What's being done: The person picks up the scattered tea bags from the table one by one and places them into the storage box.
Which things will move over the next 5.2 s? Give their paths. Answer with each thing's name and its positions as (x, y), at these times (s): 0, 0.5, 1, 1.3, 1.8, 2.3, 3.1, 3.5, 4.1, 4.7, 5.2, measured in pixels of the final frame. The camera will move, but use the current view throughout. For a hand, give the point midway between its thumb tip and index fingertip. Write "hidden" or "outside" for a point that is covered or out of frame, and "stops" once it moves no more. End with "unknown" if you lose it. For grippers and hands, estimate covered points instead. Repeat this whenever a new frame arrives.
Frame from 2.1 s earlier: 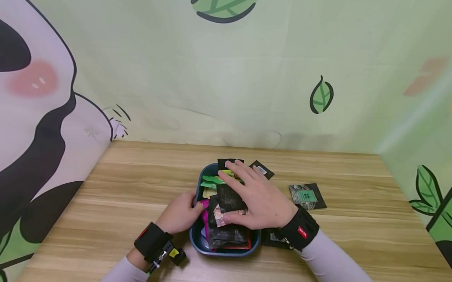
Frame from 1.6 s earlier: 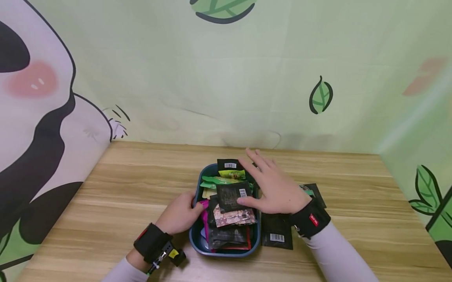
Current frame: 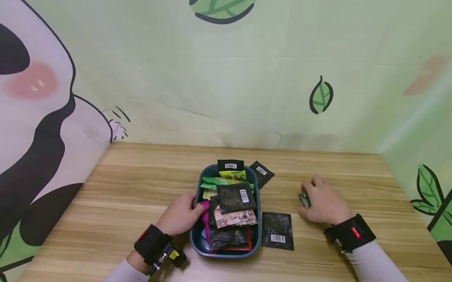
patterned tea bag with green label: (304, 200) (300, 200) (263, 184) (239, 180) (221, 186) (237, 192) stops
black tea bag with barcode: (278, 231) (278, 231) (278, 231) (278, 231) (278, 231) (278, 231) (278, 231) (277, 237) (279, 237) (284, 216) (247, 190)
right hand: (294, 195) (291, 197) (256, 182) (232, 180) (211, 184) (220, 184) (259, 218) (260, 229) (265, 231) (272, 210) (236, 187)

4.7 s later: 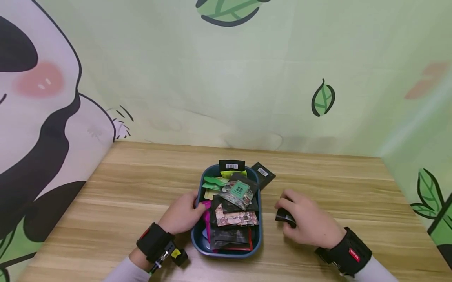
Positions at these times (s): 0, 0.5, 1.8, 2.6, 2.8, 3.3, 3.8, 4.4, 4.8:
black tea bag with barcode: (285, 217) (248, 190) (216, 197) stops
black tea bag with barcode: (263, 175) (263, 175) (263, 175) (263, 175) (263, 175) (260, 175) (262, 177) (268, 176) (275, 165)
right hand: (273, 211) (238, 187) (242, 168) (253, 159) (253, 158) (250, 171) (252, 176) (261, 176) (268, 164)

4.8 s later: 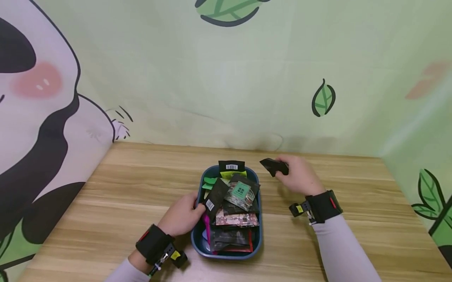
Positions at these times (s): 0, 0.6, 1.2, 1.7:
black tea bag with barcode: (275, 166) (249, 173) (235, 190) (235, 190)
right hand: (268, 165) (242, 170) (231, 165) (232, 166)

